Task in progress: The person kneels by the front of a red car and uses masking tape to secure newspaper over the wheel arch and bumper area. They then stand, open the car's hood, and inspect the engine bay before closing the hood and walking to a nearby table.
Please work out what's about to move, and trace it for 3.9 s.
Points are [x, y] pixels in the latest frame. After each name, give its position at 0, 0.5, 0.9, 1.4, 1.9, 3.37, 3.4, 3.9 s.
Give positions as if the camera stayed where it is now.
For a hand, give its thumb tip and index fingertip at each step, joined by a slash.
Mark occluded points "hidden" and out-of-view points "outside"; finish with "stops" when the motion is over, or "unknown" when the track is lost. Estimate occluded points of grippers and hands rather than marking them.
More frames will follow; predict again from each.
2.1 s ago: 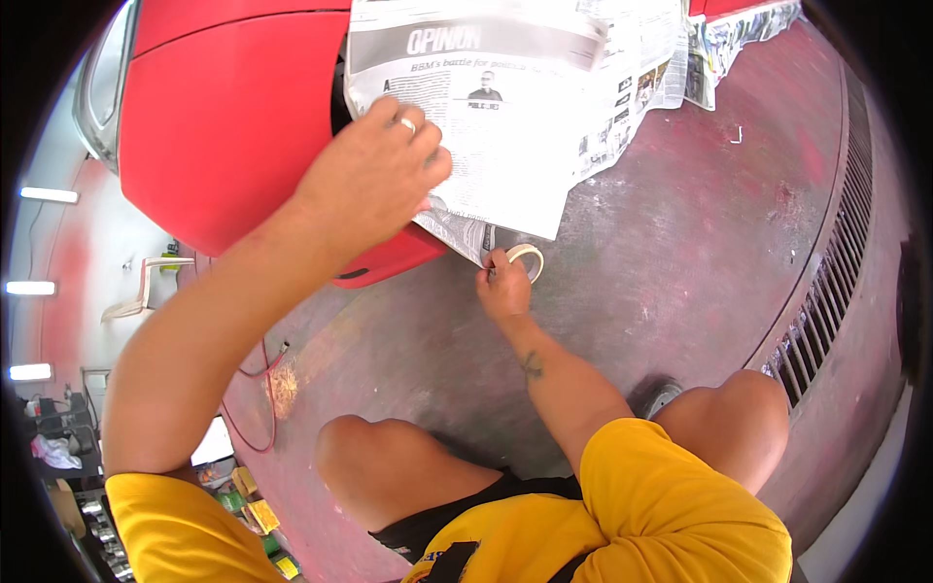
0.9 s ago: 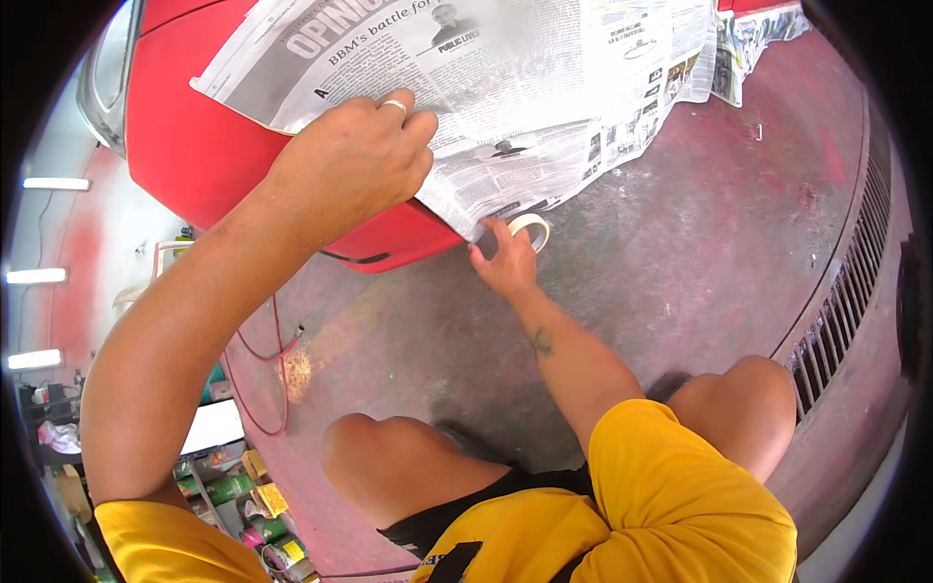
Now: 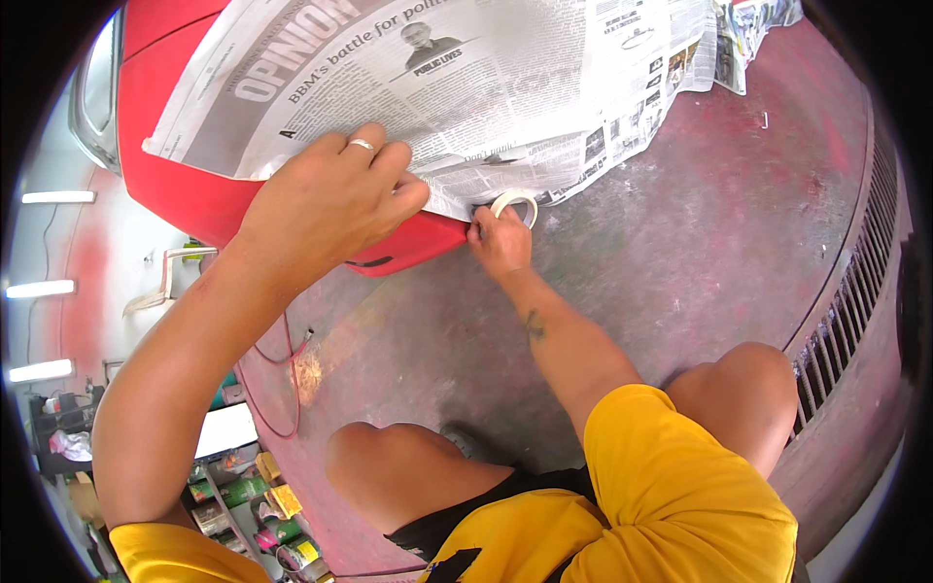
newspaper sheet with Opinion headline: [445, 95] [487, 90] [491, 103] [486, 88] [486, 87] [486, 82] [485, 80] [480, 86]
left hand: [367, 194]/[377, 185] [371, 149]/[369, 149] [378, 158]/[374, 158] [375, 132]/[370, 135] [374, 131]/[370, 134] [367, 126]/[364, 130] [364, 126]/[361, 130] [371, 133]/[364, 138]
right hand: [476, 226]/[479, 224] [466, 219]/[467, 212] [478, 219]/[482, 213] [470, 214]/[465, 209] [478, 228]/[472, 217] [476, 221]/[474, 212] [475, 219]/[474, 211] [464, 211]/[466, 205]

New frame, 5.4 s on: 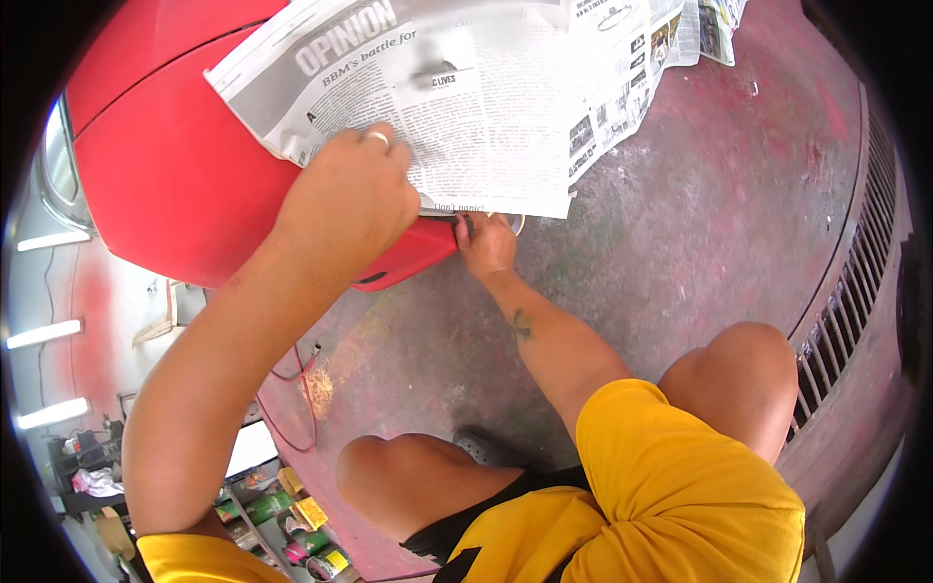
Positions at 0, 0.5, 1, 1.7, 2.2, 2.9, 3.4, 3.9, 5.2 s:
newspaper sheet with Opinion headline: [437, 111] [442, 142] [425, 133] [435, 134] [433, 130] [436, 133] [446, 130] [438, 127] [457, 145]
left hand: [369, 203]/[369, 203] [398, 223]/[395, 222] [379, 216]/[383, 220] [411, 256]/[403, 225] [410, 255]/[401, 226] [430, 253]/[429, 225] [432, 246]/[430, 220] [435, 257]/[436, 219] [395, 248]/[409, 219]
right hand: [459, 220]/[464, 213] [459, 224]/[465, 203] [447, 234]/[457, 202] [451, 224]/[456, 195] [451, 221]/[459, 192] [460, 233]/[458, 209] [472, 226]/[474, 208] [465, 238]/[466, 214] [484, 207]/[473, 208]

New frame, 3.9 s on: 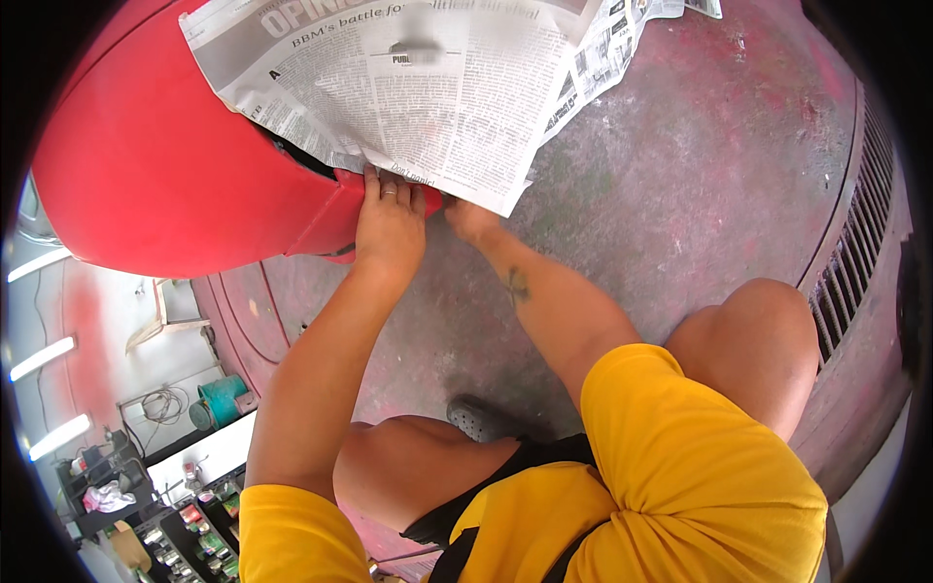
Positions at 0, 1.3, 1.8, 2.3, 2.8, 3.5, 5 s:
newspaper sheet with Opinion headline: [408, 85] [427, 98] [402, 84] [409, 99] [402, 92] [402, 76] [392, 66]
roll of masking tape: hidden hidden [484, 195] [472, 196] [460, 197] [416, 184] [400, 177]
left hand: [411, 219]/[410, 180] [366, 212]/[379, 180] [348, 229]/[349, 216] [389, 214]/[390, 183] [380, 238]/[389, 202] [199, 105]/[240, 61] [232, 61]/[244, 41]
right hand: [445, 199]/[444, 174] [462, 163]/[450, 166] [440, 215]/[433, 190] [422, 221]/[409, 180] [415, 221]/[405, 181] [353, 216]/[347, 159] [331, 176]/[330, 167]

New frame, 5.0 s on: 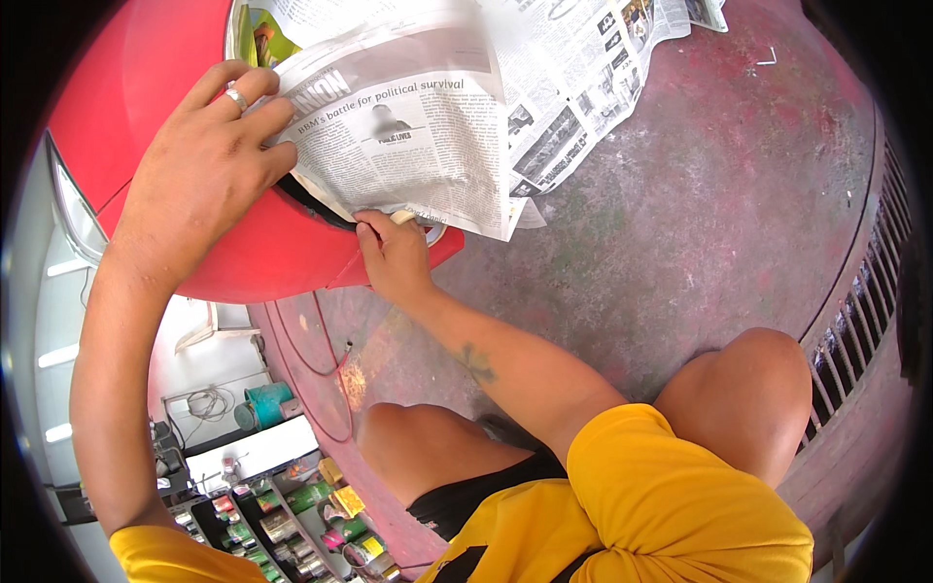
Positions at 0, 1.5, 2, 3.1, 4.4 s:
newspaper sheet with Opinion headline: [397, 138] [382, 166] [390, 157] [390, 155] [381, 138]
roll of masking tape: [420, 226] [409, 237] [403, 235] [391, 236] [358, 192]
left hand: [260, 165]/[266, 147] [266, 149]/[270, 150] [272, 151]/[272, 156] [266, 150]/[268, 153] [129, 85]/[152, 44]
right hand: [360, 227]/[360, 217] [347, 262]/[356, 226] [340, 265]/[349, 226] [319, 258]/[328, 214] [271, 226]/[282, 171]

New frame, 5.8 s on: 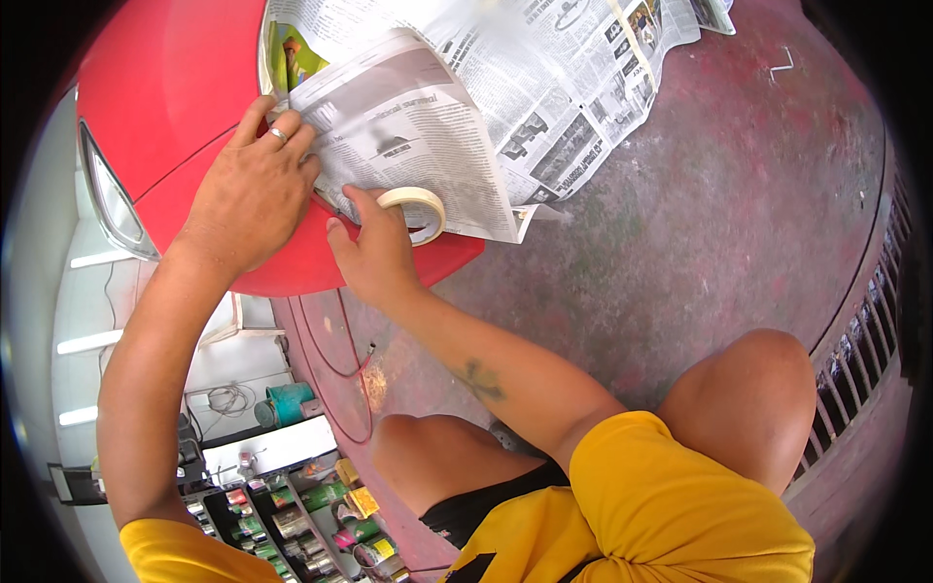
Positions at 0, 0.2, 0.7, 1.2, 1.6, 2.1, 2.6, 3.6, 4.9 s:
roll of masking tape: [411, 214] [404, 212] [396, 215] [379, 203] [393, 192] [399, 182] [396, 189] [571, 132] [567, 152]
left hand: [297, 184]/[293, 168] [295, 186]/[289, 173] [291, 181]/[282, 173] [272, 207]/[285, 162] [294, 206]/[288, 159] [179, 245]/[175, 199] [245, 193]/[243, 168] [432, 294]/[422, 260] [439, 263]/[411, 225]
right hand: [338, 227]/[347, 188] [329, 232]/[338, 199] [321, 248]/[334, 202] [310, 243]/[322, 184] [330, 238]/[328, 176] [328, 218]/[329, 165] [351, 250]/[334, 200] [497, 141]/[504, 130] [489, 149]/[499, 138]

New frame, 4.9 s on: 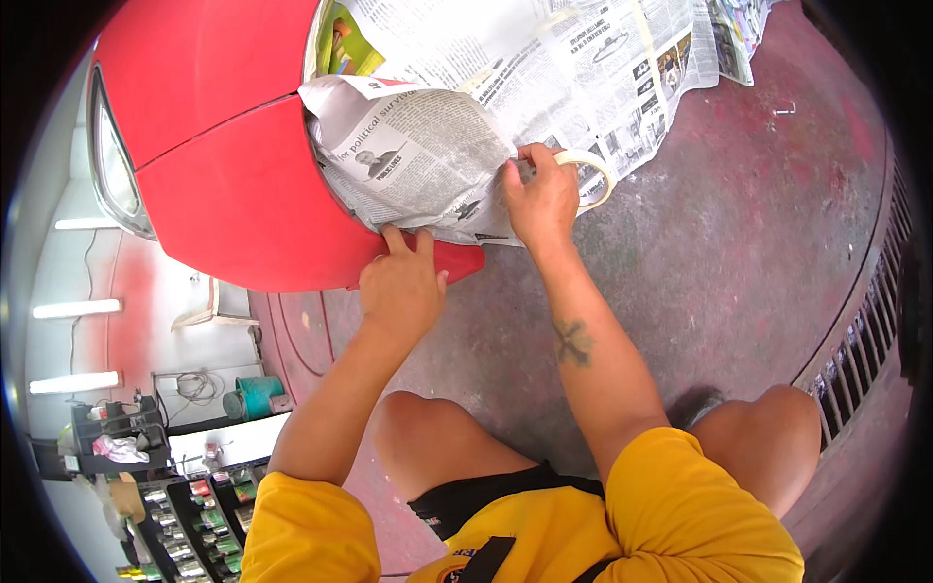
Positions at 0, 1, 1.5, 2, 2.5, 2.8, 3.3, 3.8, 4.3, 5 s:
newspaper sheet with Opinion headline: [405, 160] [412, 161] [421, 155] [424, 158] [415, 149] [415, 149] [415, 149] [415, 149] [415, 149] [471, 111]
roll of masking tape: [585, 181] [600, 169] [609, 226] [559, 263] [477, 265] [431, 279] [439, 275] [635, 108] [682, 74] [624, 8]
strip of masking tape: hidden hidden hidden hidden hidden hidden hidden [493, 174] [561, 37] outside
left hand: [445, 274]/[420, 232] [499, 249]/[485, 207] [504, 234]/[492, 193] [501, 245]/[493, 205] [437, 284]/[429, 269] [400, 278]/[389, 246] [395, 270]/[396, 268] [435, 199]/[421, 205] [408, 149]/[371, 118] [476, 117]/[402, 54]
right hand: [510, 167]/[521, 158] [514, 156]/[537, 161] [552, 224]/[563, 218] [545, 262]/[565, 246] [491, 304]/[458, 222] [469, 322]/[403, 222] [464, 299]/[401, 212] [642, 106]/[667, 63] [524, 69]/[539, 58] outside

